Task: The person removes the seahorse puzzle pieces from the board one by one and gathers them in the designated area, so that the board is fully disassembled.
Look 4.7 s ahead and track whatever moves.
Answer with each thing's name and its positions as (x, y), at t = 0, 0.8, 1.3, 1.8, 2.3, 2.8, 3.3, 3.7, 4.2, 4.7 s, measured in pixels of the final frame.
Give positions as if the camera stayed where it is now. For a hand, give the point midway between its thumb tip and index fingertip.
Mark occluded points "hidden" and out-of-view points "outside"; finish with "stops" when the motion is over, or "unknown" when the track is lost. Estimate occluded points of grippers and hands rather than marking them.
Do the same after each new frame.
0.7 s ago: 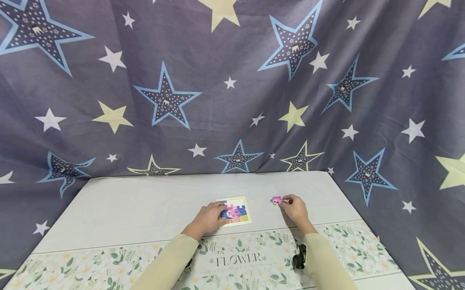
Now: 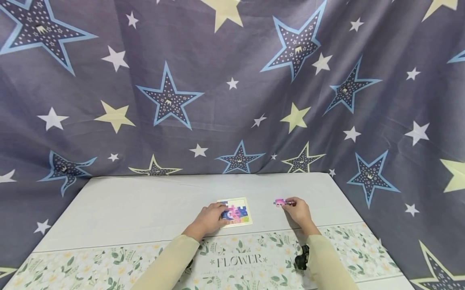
right hand: (280, 203) (280, 204) (280, 204) (280, 204) (280, 204) (279, 203) (271, 201) (262, 202) (248, 202) (235, 203)

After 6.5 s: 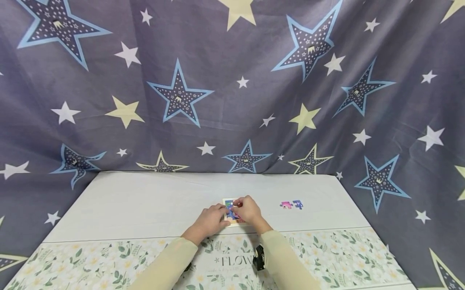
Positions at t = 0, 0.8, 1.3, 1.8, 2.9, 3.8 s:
teal and blue corner puzzle piece: (229, 204) (229, 203) (229, 204) (229, 203) (233, 201) (251, 201)
right hand: (228, 206) (228, 206) (228, 206) (228, 206) (232, 203) (250, 203)

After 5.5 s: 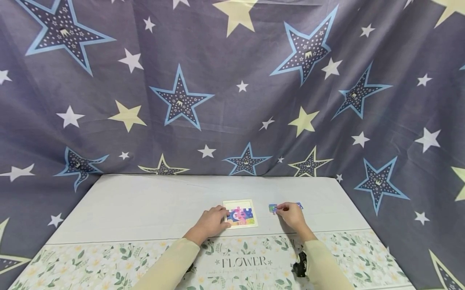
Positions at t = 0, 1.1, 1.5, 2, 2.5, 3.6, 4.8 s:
right hand: (272, 209) (271, 210) (271, 209) (270, 210) (271, 210) (260, 209) (244, 210)

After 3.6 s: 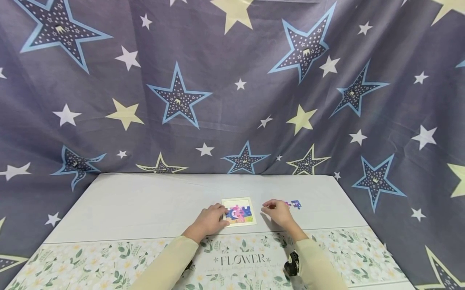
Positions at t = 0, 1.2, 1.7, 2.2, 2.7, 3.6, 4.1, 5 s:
right hand: (258, 207) (242, 208) stops

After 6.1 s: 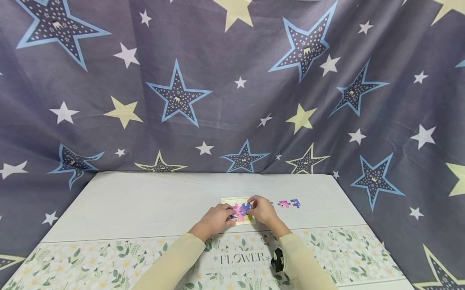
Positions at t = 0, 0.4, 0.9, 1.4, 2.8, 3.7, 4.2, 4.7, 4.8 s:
blue puzzle piece with pink edge: (246, 208) (249, 207) (259, 207) (268, 208) (297, 214) (301, 214) stops
right hand: (243, 206) (247, 206) (255, 206) (265, 207) (294, 213) (298, 214) stops

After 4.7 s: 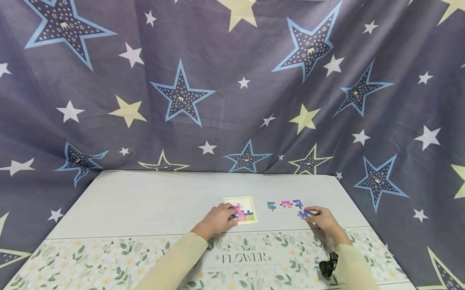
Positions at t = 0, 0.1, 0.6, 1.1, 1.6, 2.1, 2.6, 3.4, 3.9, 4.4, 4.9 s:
right hand: (300, 214) (300, 214) (299, 213) (287, 209) (271, 208) (256, 208) (244, 208) (238, 212) stops

